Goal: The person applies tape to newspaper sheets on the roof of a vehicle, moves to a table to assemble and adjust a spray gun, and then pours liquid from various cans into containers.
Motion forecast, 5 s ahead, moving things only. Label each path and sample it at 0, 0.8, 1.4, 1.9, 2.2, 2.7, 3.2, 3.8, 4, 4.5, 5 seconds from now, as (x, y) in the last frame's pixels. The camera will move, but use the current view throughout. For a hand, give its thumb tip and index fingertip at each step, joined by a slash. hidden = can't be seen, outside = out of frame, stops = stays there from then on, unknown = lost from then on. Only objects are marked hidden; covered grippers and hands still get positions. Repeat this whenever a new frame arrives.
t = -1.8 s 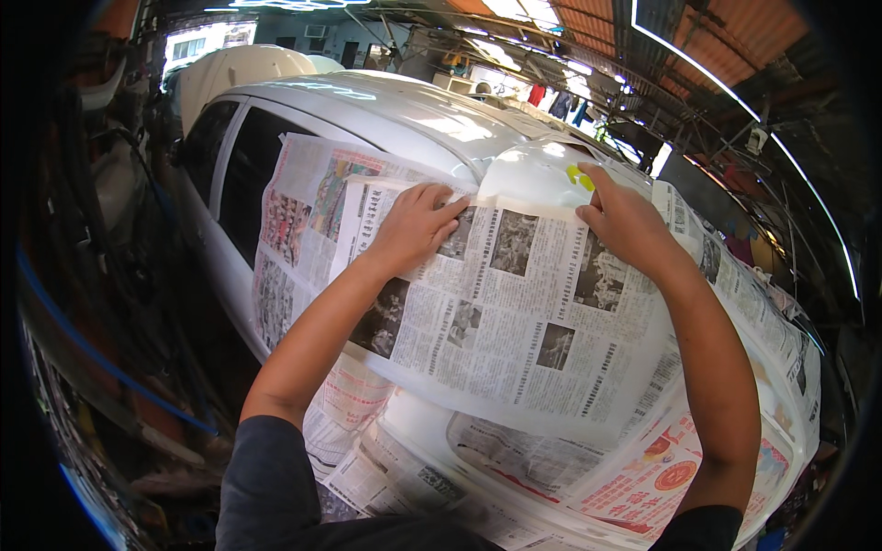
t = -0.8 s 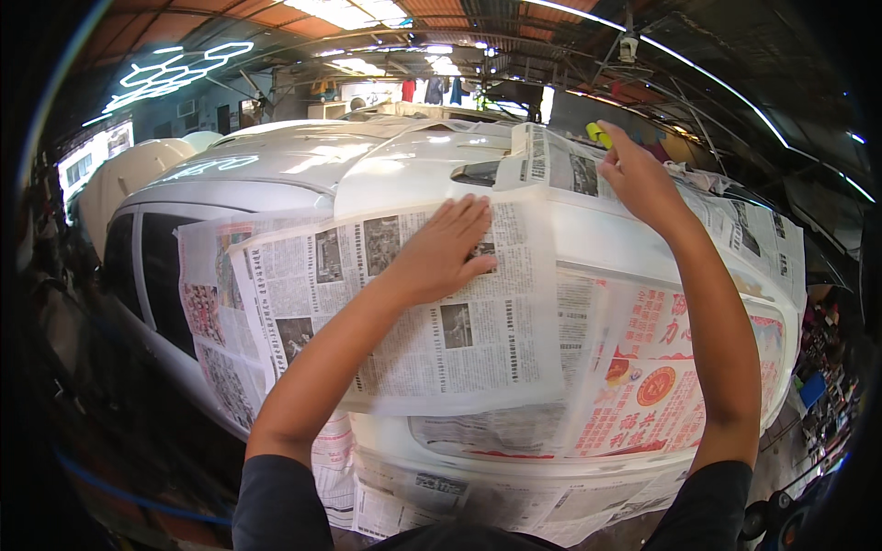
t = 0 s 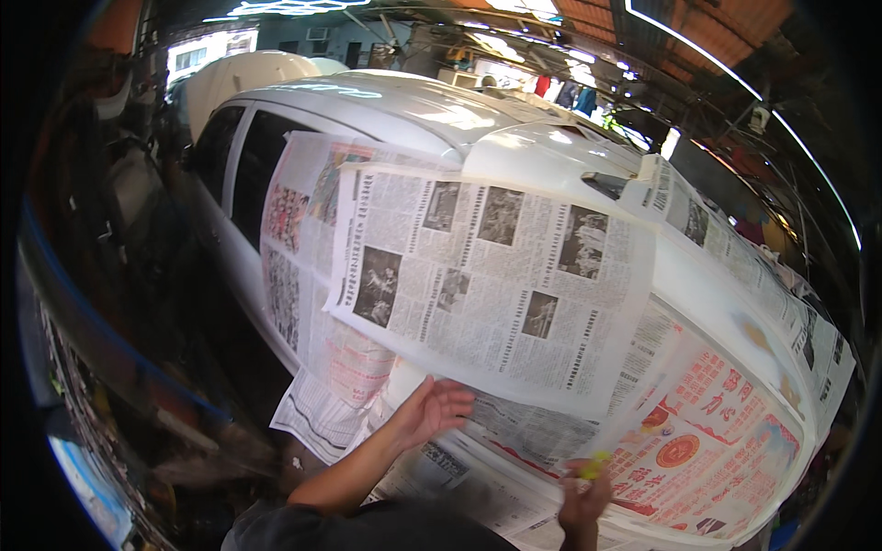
black-and-white newspaper sheet: (485, 282) (526, 128) (493, 150) (495, 152) (501, 174) (502, 171) (496, 169) (483, 166) (487, 167) (488, 161) (503, 161)
small yellow cutter: (594, 467) (574, 85) (571, 117) (600, 138) (638, 147) (607, 138) (598, 136) (597, 138) (603, 136) (579, 117) (505, 114)
left hand: (429, 378)/(463, 386) (486, 33)/(513, 57) (422, 118)/(416, 114) (582, 173)/(581, 171) (605, 179)/(602, 168) (592, 139)/(584, 132) (591, 134)/(592, 130) (591, 127)/(597, 127) (600, 135)/(604, 134) (572, 101)/(579, 107) (515, 113)/(514, 121)
right hand: (567, 478)/(571, 469) (586, 126)/(579, 80) (579, 157)/(580, 111) (602, 155)/(598, 135) (640, 146)/(639, 149) (616, 143)/(607, 136) (601, 133)/(607, 110) (597, 137)/(600, 122) (603, 135)/(608, 121) (569, 157)/(571, 140) (544, 155)/(555, 149)

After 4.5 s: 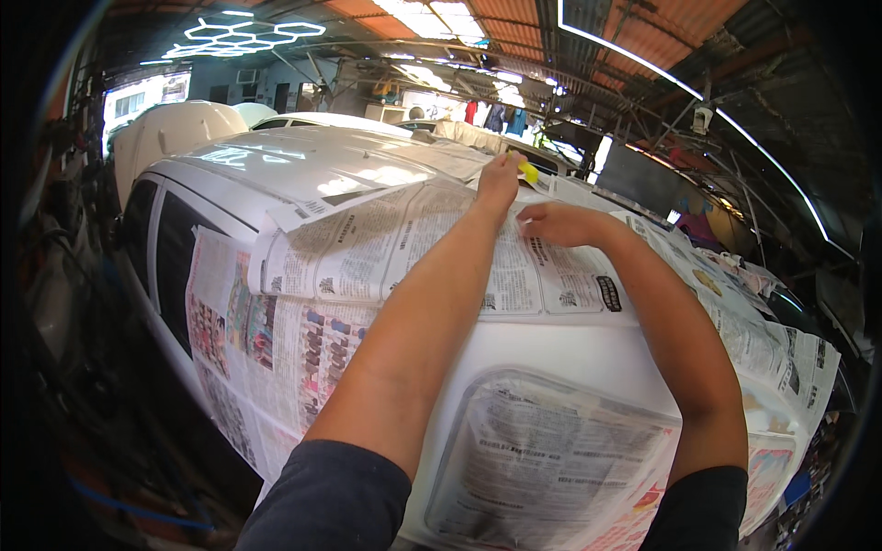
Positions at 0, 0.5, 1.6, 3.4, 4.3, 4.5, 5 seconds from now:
black-and-white newspaper sheet: (420, 248) (447, 255) (446, 254) (421, 380) (421, 380) (421, 380) hidden
small yellow cutter: (528, 172) (436, 188) (386, 178) hidden hidden hidden hidden
left hand: (518, 154)/(527, 159) (449, 187)/(449, 193) (382, 188)/(385, 154) outside unknown
right hand: (521, 232)/(519, 203) (490, 236)/(501, 217) unknown

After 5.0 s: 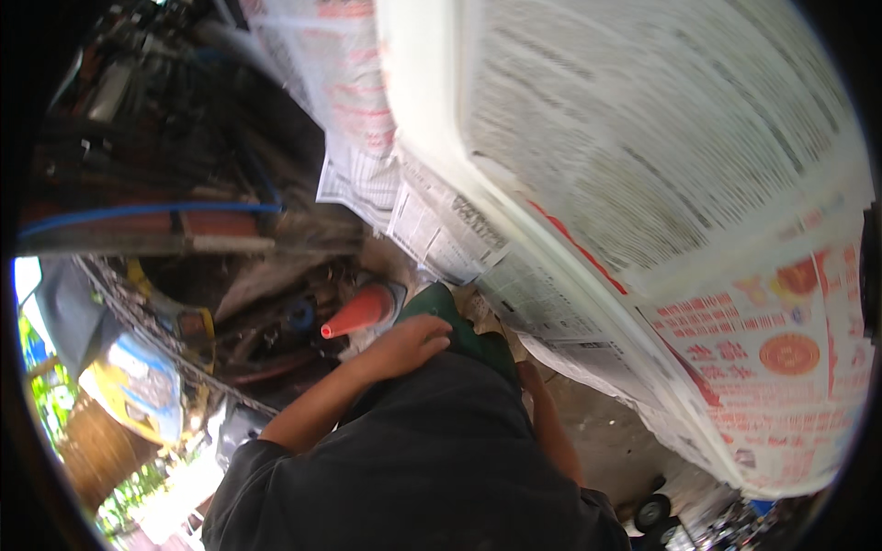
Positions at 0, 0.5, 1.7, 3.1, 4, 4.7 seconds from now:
beige plastic stool: (482, 314) (482, 314) (456, 318) (458, 340) hidden hidden
left hand: (443, 340)/(445, 327) (370, 243)/(366, 229) (428, 333)/(427, 329) (399, 337)/(402, 336) (483, 350)/(481, 335) (572, 433)/(574, 426)
right hand: (510, 371)/(511, 374) (525, 400)/(523, 402) (507, 372)/(518, 375) (481, 357)/(487, 358) (500, 459)/(499, 458) (515, 456)/(511, 454)

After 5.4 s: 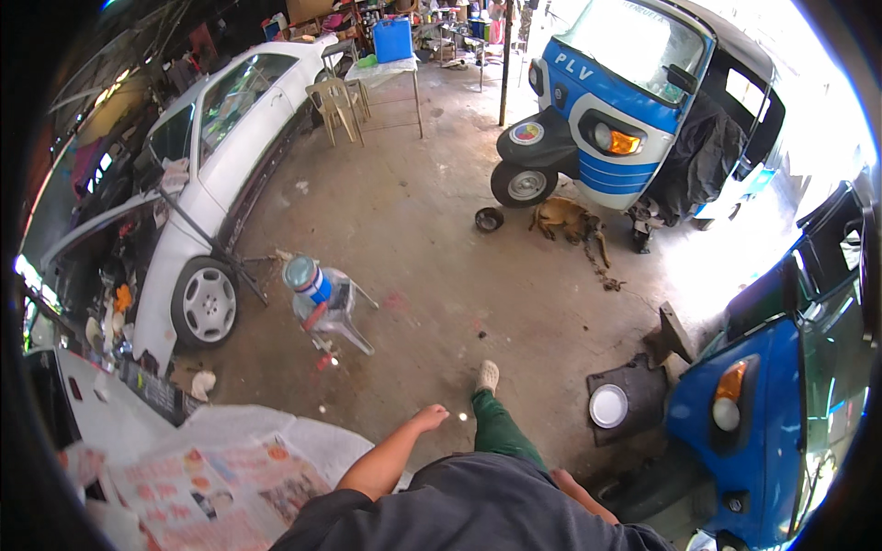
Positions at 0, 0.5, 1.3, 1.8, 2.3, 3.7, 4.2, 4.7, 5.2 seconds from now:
paint-stained round cup lid: hidden hidden hidden hidden hidden hidden outside hidden (603, 547)
red air hose: (449, 550) (449, 550) (449, 550) (449, 550) (449, 550) hidden hidden outside outside
left hand: (448, 412)/(445, 412) (380, 363)/(382, 365) (356, 158)/(356, 161) (541, 255)/(543, 259) (518, 377)/(519, 378) (567, 527)/(561, 514) outside outside outside
right hand: (545, 480)/(545, 478) (513, 309)/(517, 311) (462, 298)/(463, 304) (382, 339)/(379, 344) (483, 446)/(469, 439) outside outside outside outside

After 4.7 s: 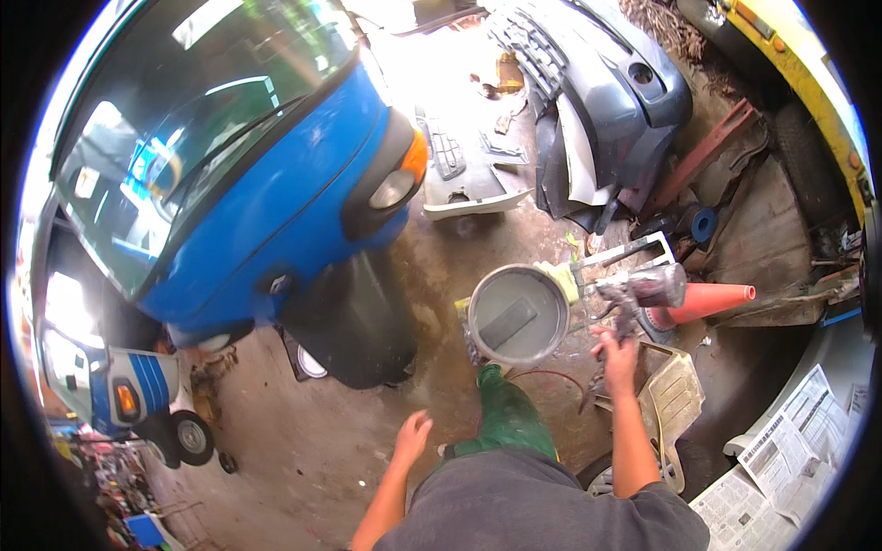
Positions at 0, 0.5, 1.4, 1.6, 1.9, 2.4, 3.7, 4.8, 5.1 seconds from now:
spray gun with red-stained metal cup: (637, 296) (321, 522) outside outside outside outside (156, 527) (118, 488) (113, 483)
paint-stained round cup lid: (677, 285) (320, 493) outside outside outside outside (164, 517) (123, 480) (120, 477)
red air hose: (554, 375) (535, 403) (352, 462) (348, 467) (303, 439) hidden hidden hidden hidden
left hand: (429, 425)/(423, 415) (361, 497)/(367, 492) (271, 548)/(268, 539) outside outside outside (170, 526)/(173, 525) (130, 487)/(133, 486) (127, 484)/(128, 482)
right hand: (603, 334)/(600, 327) (393, 515)/(377, 502) (287, 525)/(295, 524) (280, 527)/(288, 527) (275, 504)/(272, 497) (279, 499)/(278, 491) (163, 523)/(156, 516) (121, 486)/(119, 483) (117, 482)/(116, 480)

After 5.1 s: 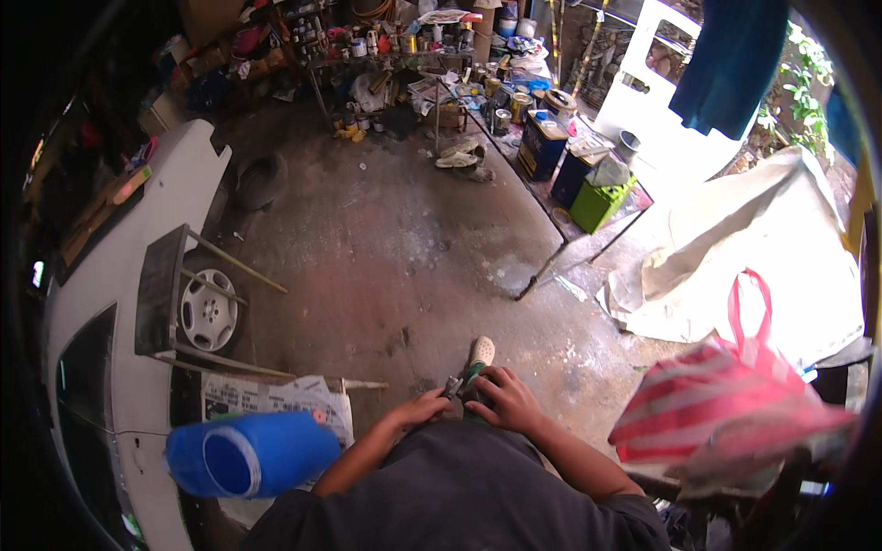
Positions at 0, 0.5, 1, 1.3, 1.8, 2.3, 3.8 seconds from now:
spray gun with red-stained metal cup: (464, 388) (425, 257) (426, 157) (433, 134) (425, 106) (438, 97) (487, 69)
paint-stained round cup lid: (482, 390) (441, 216) (571, 150) (565, 141) (555, 124) stops
spray gun with grey cup: hidden hidden (501, 109) (501, 109) (498, 110) (498, 108) (459, 59)
left hand: (449, 404)/(454, 398) (417, 281)/(422, 280) (408, 150)/(412, 149) (416, 125)/(421, 125) (416, 100)/(416, 103) (435, 90)/(434, 89) (455, 74)/(464, 72)
right hand: (471, 403)/(475, 381) (439, 220)/(433, 211) (576, 143)/(582, 146) (545, 120)/(555, 117) (489, 118)/(497, 117) (485, 112)/(490, 118) (458, 44)/(468, 40)

